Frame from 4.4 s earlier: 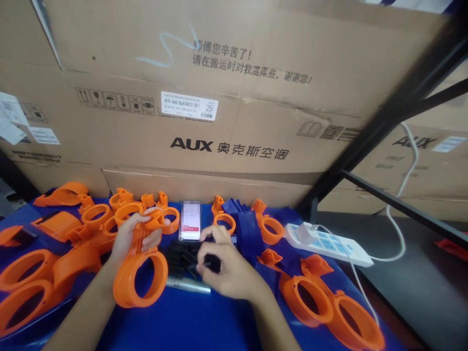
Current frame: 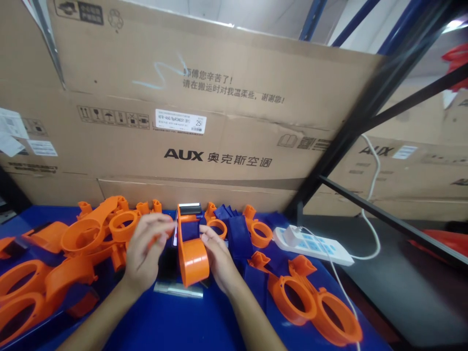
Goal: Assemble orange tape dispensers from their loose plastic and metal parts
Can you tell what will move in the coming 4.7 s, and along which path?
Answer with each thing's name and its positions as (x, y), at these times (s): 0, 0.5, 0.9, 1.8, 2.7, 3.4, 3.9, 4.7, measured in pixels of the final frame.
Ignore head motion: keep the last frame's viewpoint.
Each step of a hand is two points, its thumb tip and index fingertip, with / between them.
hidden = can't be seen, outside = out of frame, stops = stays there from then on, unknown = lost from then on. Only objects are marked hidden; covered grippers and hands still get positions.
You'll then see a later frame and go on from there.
orange tape dispenser frame: (190, 253) (176, 276) (173, 278) hidden (176, 284) (180, 280) (181, 282) (171, 289)
blue curved plastic cover: (190, 231) (180, 252) (178, 252) (196, 245) (239, 235) (238, 231) stops
small blue end cap: (202, 214) (192, 231) (191, 232) hidden (189, 236) (194, 238) (195, 239) (188, 237)
black plastic roller: (190, 209) (179, 229) (179, 231) hidden (177, 233) (182, 236) (183, 237) hidden
left hand: (168, 232)/(175, 221) (181, 231)/(182, 227) (182, 233)/(182, 224) unknown
right hand: (202, 233)/(193, 229) (187, 243)/(190, 250) (187, 244)/(188, 260) (208, 237)/(204, 230) (240, 226)/(235, 220) (193, 248)/(191, 228) stops

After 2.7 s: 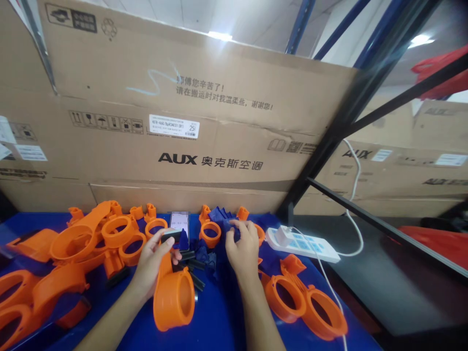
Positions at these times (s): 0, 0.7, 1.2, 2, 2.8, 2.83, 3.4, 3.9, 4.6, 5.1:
orange tape dispenser frame: (171, 288) (175, 284) (176, 285) (166, 293) (169, 289) (169, 286) (171, 287) (166, 289) (156, 280) (154, 271)
small blue end cap: (184, 239) (189, 241) (189, 242) (182, 241) (212, 241) (219, 238) (217, 241) hidden hidden hidden
black plastic roller: (171, 237) (176, 240) (177, 240) hidden (170, 240) (168, 238) (172, 239) (186, 241) (184, 245) (182, 217)
left hand: (176, 237)/(176, 232) (182, 241)/(180, 235) (183, 240)/(181, 244) (177, 235)/(170, 259) (179, 238)/(176, 245) (177, 236)/(173, 243) (182, 239)/(176, 241) (176, 236)/(178, 235) (166, 228)/(170, 228) (155, 221)/(162, 222)
right hand: (233, 227)/(229, 222) (188, 251)/(185, 231) (190, 253)/(185, 233) (188, 254)/(185, 232) (209, 240)/(198, 236) (215, 236)/(205, 233) (215, 241)/(211, 235) (194, 247)/(189, 239) (194, 251)/(193, 248) (195, 245)/(190, 230)

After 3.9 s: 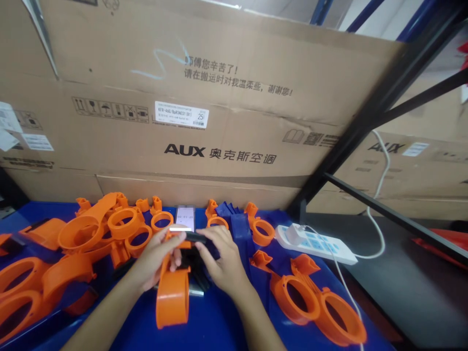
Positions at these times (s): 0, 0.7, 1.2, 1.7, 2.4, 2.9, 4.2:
orange tape dispenser frame: (172, 285) (160, 275) (157, 266) (154, 270) (150, 263) (146, 266) (144, 267)
black plastic roller: (193, 237) (190, 240) (189, 211) (190, 211) (193, 210) (199, 251) hidden
left hand: (182, 230)/(184, 229) (172, 222)/(176, 222) (160, 215)/(168, 216) (163, 216)/(169, 217) (157, 212)/(164, 213) (152, 211)/(162, 213) (149, 211)/(158, 212)
right hand: (201, 243)/(196, 234) (201, 247)/(199, 243) (201, 240)/(197, 225) (200, 211)/(198, 209) (196, 211)/(199, 209) (201, 254)/(200, 248) (181, 290)/(175, 293)

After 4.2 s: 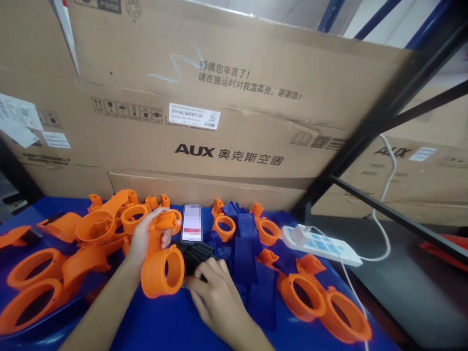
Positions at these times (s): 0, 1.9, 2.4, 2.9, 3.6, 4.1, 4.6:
orange tape dispenser frame: (162, 259) (115, 301) (116, 277) (111, 272) stops
orange tape dispenser frame: (39, 301) hidden hidden (72, 285) (155, 288) (181, 262) (177, 268)
blue curved plastic cover: (62, 310) hidden hidden (115, 303) (175, 266) (183, 239) (183, 241)
small blue end cap: hidden hidden hidden hidden (196, 257) (194, 219) (195, 222)
black plastic roller: hidden hidden hidden (127, 276) (187, 246) (182, 215) (183, 219)
right hand: (192, 284)/(186, 287) (152, 332)/(142, 292) (147, 292)/(136, 273) (129, 325)/(137, 271) (181, 258)/(180, 238) (187, 229)/(187, 225) (193, 233)/(190, 243)

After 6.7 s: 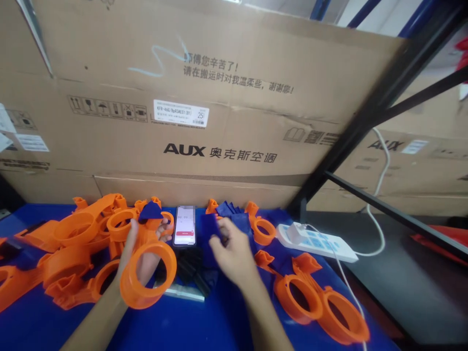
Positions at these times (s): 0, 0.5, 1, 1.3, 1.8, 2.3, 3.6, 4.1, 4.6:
orange tape dispenser frame: (148, 265) (154, 272) (162, 276) (161, 275) (169, 283) (168, 285) (156, 300) (163, 289) (149, 285)
blue curved plastic cover: (210, 237) (238, 257) (238, 272) (238, 272) (238, 272) (238, 272) (238, 272) hidden hidden
small blue end cap: (151, 211) (161, 217) (174, 224) (175, 225) (191, 237) (186, 239) (184, 235) (223, 222) (219, 231)
black plastic roller: hidden hidden (162, 222) (163, 223) (178, 235) (173, 238) hidden (166, 233) (157, 228)
left hand: (136, 217)/(156, 211) (146, 220)/(165, 218) (159, 224)/(168, 230) (162, 227)/(168, 229) (179, 237)/(179, 240) (177, 233)/(173, 244) (177, 234)/(177, 263) (171, 232)/(173, 243) (161, 229)/(163, 237)
right hand: (214, 235)/(213, 231) (238, 248)/(248, 256) (224, 228)/(232, 242) (221, 226)/(211, 225) (184, 244)/(187, 226) (186, 249)/(181, 227) (193, 241)/(186, 230) (221, 220)/(219, 231) (218, 229)/(224, 241)

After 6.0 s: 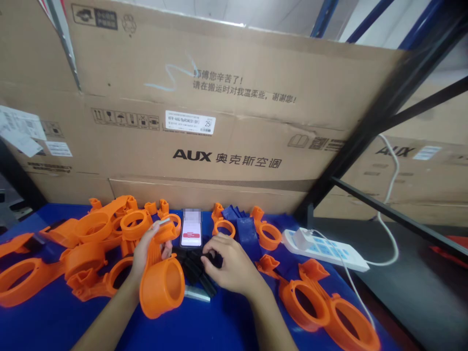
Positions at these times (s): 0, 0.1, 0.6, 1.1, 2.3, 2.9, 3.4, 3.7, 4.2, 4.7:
orange tape dispenser frame: (161, 277) (161, 277) (171, 280) (176, 291) hidden (175, 266) (155, 268) (113, 267) stops
orange tape dispenser with blue cover: (15, 244) (15, 244) (15, 244) (15, 244) (15, 244) (15, 244) (15, 244) (15, 244) outside hidden
metal cutter blade: (165, 221) (165, 222) (172, 227) (188, 242) (177, 288) hidden hidden hidden hidden hidden
left hand: (161, 222)/(166, 223) (162, 222)/(167, 225) (174, 230)/(176, 232) (190, 247)/(192, 248) unknown
right hand: (208, 257)/(208, 258) (210, 259)/(209, 259) (210, 273)/(214, 268) (201, 252)/(199, 246) (185, 291)/(187, 294) (184, 276)/(180, 247) (182, 279)/(178, 239) (214, 250)/(196, 234) (197, 256)/(184, 246) (189, 263)/(180, 246)

